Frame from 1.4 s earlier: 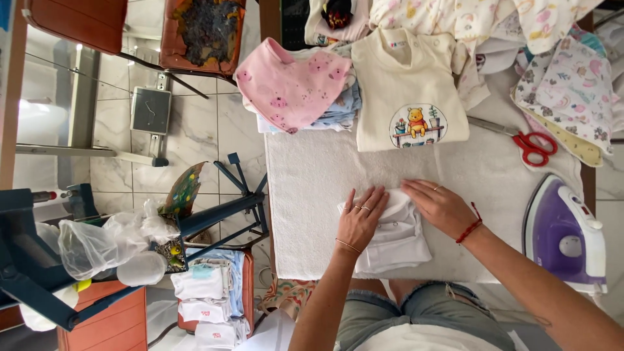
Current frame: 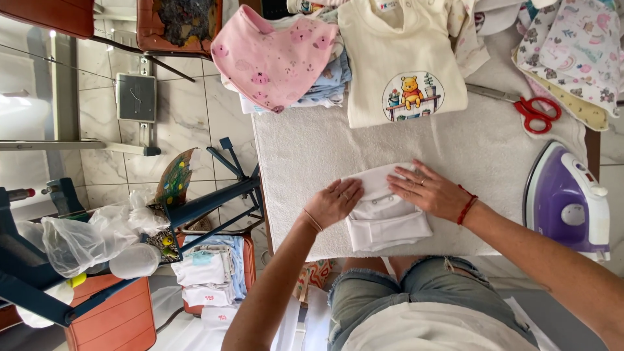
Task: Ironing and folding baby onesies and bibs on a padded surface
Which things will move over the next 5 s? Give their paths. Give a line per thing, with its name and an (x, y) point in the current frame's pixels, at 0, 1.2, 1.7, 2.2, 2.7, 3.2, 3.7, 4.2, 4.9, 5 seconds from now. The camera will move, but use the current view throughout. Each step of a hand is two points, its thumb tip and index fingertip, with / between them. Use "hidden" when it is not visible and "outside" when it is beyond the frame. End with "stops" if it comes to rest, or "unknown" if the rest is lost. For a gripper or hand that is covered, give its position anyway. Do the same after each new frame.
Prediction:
white wrap-neck baby onesie: (386, 208) (379, 189) (381, 191) (378, 189) (379, 187) (364, 193) (377, 193) (380, 189) (414, 85) (414, 83)
left hand: (355, 197)/(362, 191) (331, 197)/(339, 205) (350, 188)/(342, 198) (359, 208)/(350, 203) (345, 181)/(334, 183) (337, 186)/(325, 178) (348, 209)/(346, 181) (353, 194)/(343, 195) (363, 96)/(343, 86) (380, 98)/(378, 77)
right hand: (403, 195)/(386, 187) (415, 164)/(410, 168) (409, 180)/(409, 175) (406, 202)/(407, 194) (397, 173)/(401, 171) (381, 204)/(380, 174) (408, 187)/(411, 157) (394, 187)/(408, 181) (473, 59)/(479, 61) (504, 57)/(496, 63)

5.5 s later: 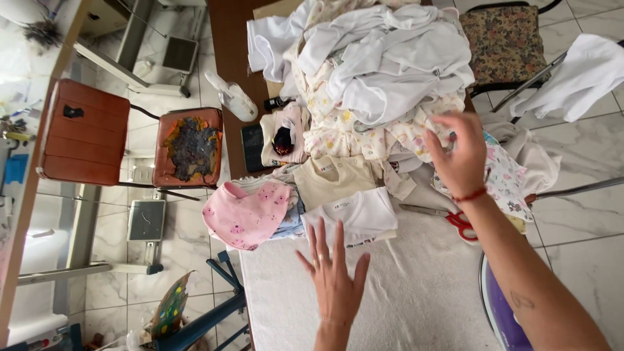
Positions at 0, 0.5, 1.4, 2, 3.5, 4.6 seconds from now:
white long-sleeved baby onesie: (395, 78) (394, 61) outside outside (362, 306) (363, 307)
left hand: (368, 253)/(340, 222) (347, 321)/(332, 293) outside outside (338, 321)/(333, 326) outside
right hand: (428, 126)/(433, 117) outside outside outside (414, 305)/(413, 300) (398, 346)/(404, 343)

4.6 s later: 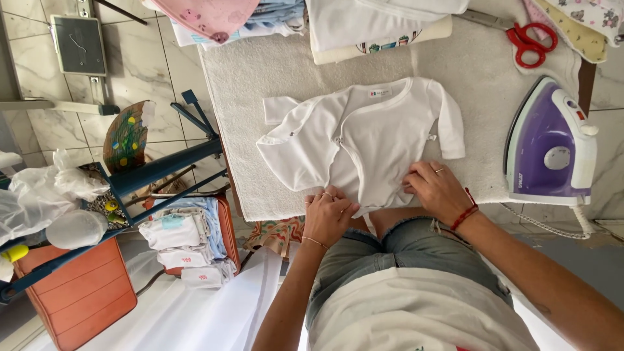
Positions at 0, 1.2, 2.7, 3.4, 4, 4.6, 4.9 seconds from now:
white long-sleeved baby onesie: (369, 144) (368, 148) (372, 131) (366, 134) (347, 129) stops
purple and white iron: (552, 146) (552, 146) (552, 146) (501, 175) (389, 136) (391, 133) (384, 154)
left hand: (358, 206)/(346, 213) (355, 190)/(352, 187) (371, 123)/(382, 120) (326, 144)/(328, 141) (274, 148)/(271, 147) (277, 153)/(272, 150) (276, 153)/(272, 151)
right hand: (403, 185)/(411, 182) (447, 218)/(439, 206) (388, 145)/(392, 109) (507, 183)/(544, 140) (387, 136)/(417, 107) (387, 124)/(422, 97) (378, 146)/(406, 116)

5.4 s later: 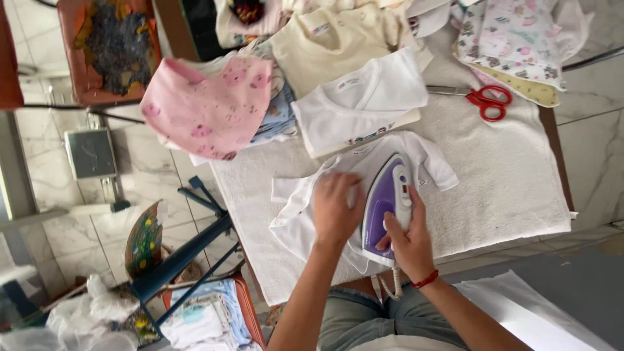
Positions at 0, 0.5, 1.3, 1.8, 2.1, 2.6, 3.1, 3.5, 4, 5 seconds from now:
white long-sleeved baby onesie: (351, 200) (347, 202) (397, 186) (362, 193) (358, 196) (357, 199) (359, 210) (354, 209) (355, 218) (360, 207)
purple and white iron: (386, 213) (414, 206) (423, 207) (408, 196) (402, 181) (402, 215) (397, 208) (384, 230) (389, 210) (396, 230)
left hand: (360, 185)/(362, 180) (410, 126)/(411, 125) (415, 161)/(437, 162) (366, 161)/(355, 160) (364, 161)/(354, 160) (358, 160)/(356, 157) (322, 228)/(317, 228) (312, 235)/(306, 241) (342, 232)/(334, 238) (334, 236)/(328, 240)
right hand: (387, 215)/(411, 187) (404, 205)/(425, 174) (410, 211)/(431, 182) (399, 203)/(420, 171) (392, 187)/(408, 151) (397, 227)/(403, 189) (397, 230)/(382, 197) (394, 247)/(368, 224) (391, 225)/(376, 195) (411, 259)/(372, 252)

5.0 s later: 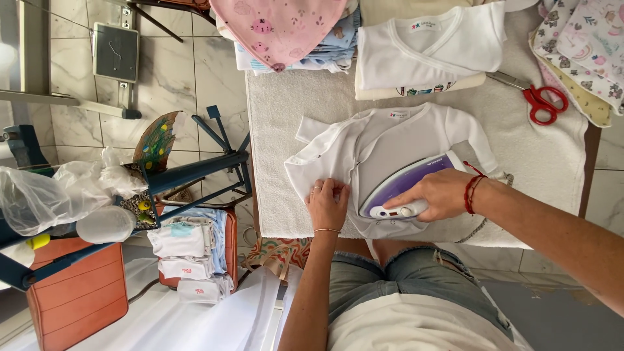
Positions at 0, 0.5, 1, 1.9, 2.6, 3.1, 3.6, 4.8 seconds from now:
purple and white iron: (414, 192) (458, 185) (540, 236) (573, 203) stops
left hand: (347, 188)/(339, 190) (347, 188)/(338, 192) (394, 235)/(404, 228) (421, 244)/(415, 235) (470, 166)/(478, 123) (462, 162)/(469, 119) (466, 159)/(467, 118) (505, 175)/(542, 145)
right hand: (421, 221)/(384, 207) (477, 200)/(426, 208) (550, 255)/(540, 209) (573, 189)/(611, 166) (574, 166)/(571, 149) (516, 135)/(523, 127) (539, 130)/(543, 126) (573, 183)/(620, 174)

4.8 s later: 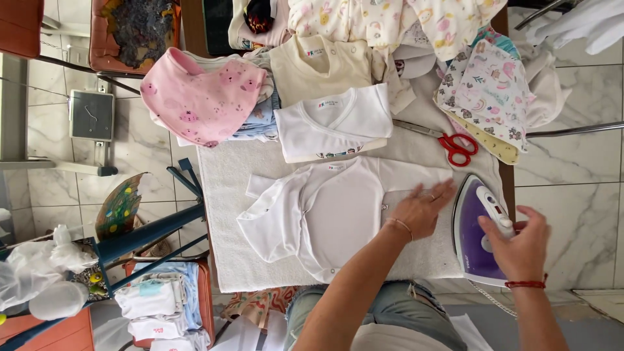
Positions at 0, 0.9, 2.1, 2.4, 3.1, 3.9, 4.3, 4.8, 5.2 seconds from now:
white long-sleeved baby onesie: (331, 214) (331, 214) (331, 206) (329, 209) (337, 215) (324, 226) (347, 199) stops
purple and white iron: (484, 232) (441, 211) (488, 236) (488, 235) (480, 243) stops
left hand: (432, 213)/(456, 186) (340, 258)/(350, 258) (416, 173)/(410, 176) (409, 174)/(411, 178) (267, 218)/(261, 212) (264, 327)/(269, 316) (339, 275)/(347, 274) (346, 280)/(356, 281) (357, 287)/(358, 270)
right hand: (482, 220)/(519, 209) (435, 192)/(452, 181) (490, 217)/(502, 208) (489, 216)/(500, 207) (388, 224)/(387, 212) (375, 203)/(376, 176) (387, 222)/(388, 200) (405, 222)/(405, 208) (489, 240)/(525, 233)

